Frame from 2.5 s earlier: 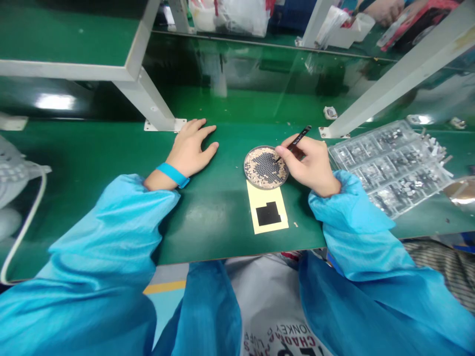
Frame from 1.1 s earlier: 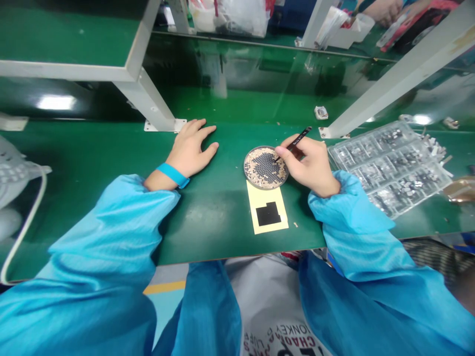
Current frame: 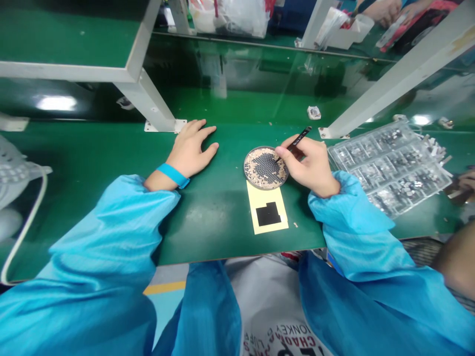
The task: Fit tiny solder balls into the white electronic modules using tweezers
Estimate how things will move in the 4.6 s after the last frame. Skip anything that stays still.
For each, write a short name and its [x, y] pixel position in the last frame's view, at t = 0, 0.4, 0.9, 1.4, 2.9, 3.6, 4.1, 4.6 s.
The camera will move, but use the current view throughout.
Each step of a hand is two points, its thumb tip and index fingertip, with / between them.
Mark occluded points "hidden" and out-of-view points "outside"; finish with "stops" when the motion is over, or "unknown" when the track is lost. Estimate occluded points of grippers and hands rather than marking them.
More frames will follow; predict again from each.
black tweezers: [294, 143] [292, 144] [292, 145] [293, 145] [288, 178] [295, 182] [293, 184] [290, 187]
white electronic module: [125, 103] [125, 103] [125, 103] [111, 106] [252, 202] stops
left hand: [218, 146]/[218, 128] [218, 146]/[215, 129] [131, 114]/[147, 125] [130, 106]/[116, 103] [255, 200]/[262, 196] [253, 198]/[263, 191] stops
right hand: [278, 149]/[280, 152] [276, 151]/[279, 152] [276, 152]/[280, 151] [278, 152]/[281, 150] [274, 193]/[276, 187] [276, 193]/[277, 189] [273, 196]/[271, 193] [271, 201]/[269, 195]

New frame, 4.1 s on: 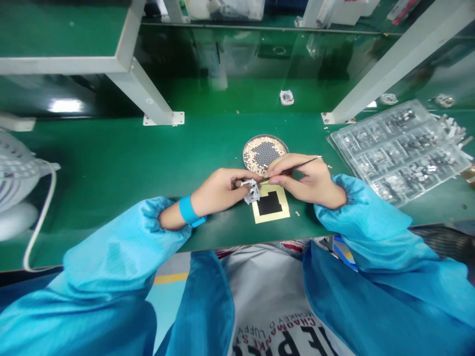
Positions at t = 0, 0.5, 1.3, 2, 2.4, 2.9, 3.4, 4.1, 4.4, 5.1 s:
black tweezers: [291, 170] [289, 174] [288, 168] [289, 170] [288, 172] [281, 167] [319, 155] hidden hidden [269, 159]
white electronic module: [251, 191] [250, 191] [250, 188] [256, 189] [257, 188] [258, 188] [255, 178] [249, 177] [244, 176] [244, 169]
left hand: [251, 189]/[261, 181] [250, 189]/[262, 180] [253, 186]/[260, 177] [254, 178]/[263, 172] [254, 178]/[264, 171] [257, 181]/[264, 173] [250, 173]/[253, 162] [256, 178]/[257, 169] [250, 164]/[252, 166] [243, 158]/[247, 159]
right hand: [271, 183]/[269, 180] [269, 188]/[267, 183] [278, 180]/[279, 176] [267, 185]/[264, 178] [266, 185]/[265, 177] [262, 178]/[264, 173] [310, 150]/[294, 165] [391, 122]/[399, 111] [401, 117]/[413, 108] [256, 173]/[255, 167]

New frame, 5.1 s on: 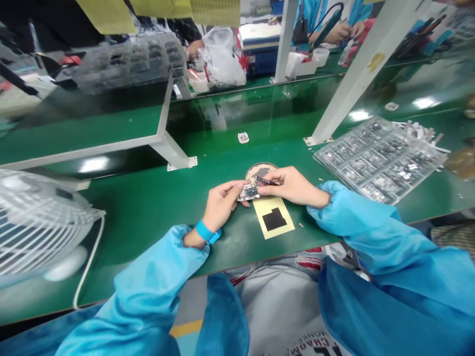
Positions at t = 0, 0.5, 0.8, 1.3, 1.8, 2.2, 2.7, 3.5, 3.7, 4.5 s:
left hand: [246, 184]/[249, 184] [253, 198]/[251, 178] [253, 198]/[251, 178] [255, 199]/[251, 178] [255, 199]/[251, 179] [256, 198]/[253, 179] [250, 192]/[254, 183] [255, 190]/[254, 180] [254, 190]/[253, 180] [247, 196]/[252, 186]
right hand: [257, 193]/[256, 189] [254, 190]/[260, 195] [253, 190]/[261, 196] [254, 192]/[257, 180] [255, 194]/[257, 181] [254, 193]/[256, 181] [251, 196]/[254, 185] [246, 189]/[255, 185] [247, 195]/[250, 182] [254, 193]/[253, 188]

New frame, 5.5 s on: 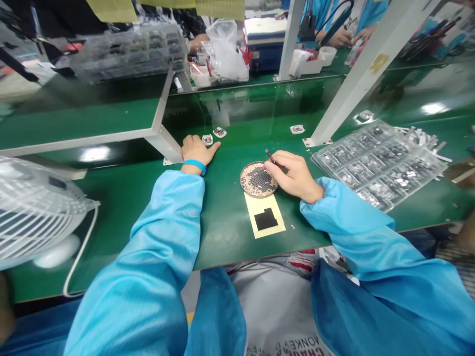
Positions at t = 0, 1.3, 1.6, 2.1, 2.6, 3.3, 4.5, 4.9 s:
black tweezers: [276, 163] [266, 181] [266, 182] [268, 179] [269, 172] [267, 174] [268, 183] [274, 187]
white electronic module: [208, 139] [198, 141] [211, 161] [217, 166] [213, 165] [212, 164] [246, 205] [247, 205]
left hand: [217, 144]/[202, 137] [205, 144]/[202, 139] [209, 159]/[209, 152] [214, 168]/[219, 158] [206, 162]/[205, 161] [219, 166]/[203, 164] [251, 204]/[252, 197] [249, 206]/[252, 196]
right hand: [266, 164]/[267, 173] [256, 189]/[262, 186] [256, 190]/[262, 186] [257, 188]/[264, 183] [257, 180]/[265, 179] [252, 182]/[261, 180] [258, 197]/[261, 192] [259, 199]/[258, 194]

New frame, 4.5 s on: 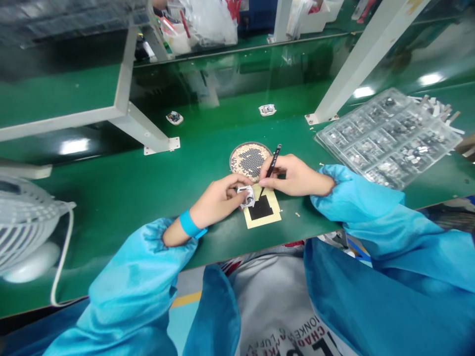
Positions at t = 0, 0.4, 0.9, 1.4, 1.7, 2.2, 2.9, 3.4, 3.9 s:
black tweezers: [270, 170] [278, 174] [275, 176] [275, 176] [273, 179] [281, 171] [289, 153] hidden hidden
white electronic module: [246, 196] [247, 196] [247, 196] [247, 196] [247, 196] [248, 191] [236, 176] [237, 183] [238, 182]
left hand: [252, 195]/[252, 186] [249, 196]/[252, 185] [248, 195]/[252, 185] [248, 195]/[252, 185] [248, 195]/[252, 185] [247, 184]/[253, 177] [244, 180]/[238, 162] [248, 182]/[239, 173] [246, 180]/[243, 172]
right hand: [259, 186]/[262, 181] [261, 189]/[260, 184] [260, 190]/[258, 186] [260, 190]/[258, 186] [259, 191]/[257, 187] [263, 187]/[263, 181] [285, 151]/[285, 169] [412, 93]/[421, 95] [394, 86]/[404, 78]

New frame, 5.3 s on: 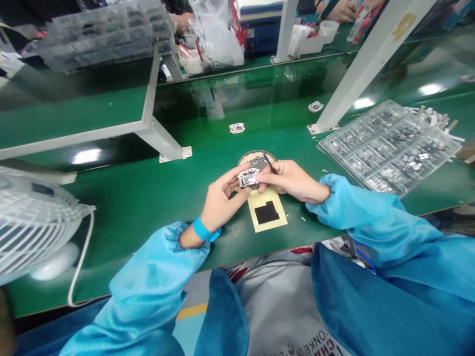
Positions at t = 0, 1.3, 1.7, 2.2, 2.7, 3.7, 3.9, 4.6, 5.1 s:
black tweezers: [271, 166] [270, 166] [268, 169] [264, 172] [266, 167] [264, 177] [263, 177] [274, 160] [279, 163]
white electronic module: [249, 178] [248, 175] [249, 176] [252, 179] [252, 179] [249, 180] [250, 181] [229, 127] [229, 127]
white electronic module: [237, 128] [237, 128] [237, 128] [237, 128] [237, 128] [237, 128] [237, 128] [215, 130] [205, 131]
left hand: [254, 190]/[250, 166] [255, 186]/[249, 163] [255, 187]/[251, 166] [257, 187]/[254, 170] [256, 181]/[256, 171] [250, 183]/[252, 174] [252, 183]/[253, 176] [220, 127]/[208, 119] [215, 139]/[202, 131]
right hand: [256, 177]/[258, 188] [255, 182]/[258, 169] [254, 183]/[254, 166] [247, 186]/[251, 176] [246, 181]/[253, 177] [258, 183]/[254, 177] [256, 183]/[255, 179] [269, 163]/[267, 162] [269, 170]/[269, 174]

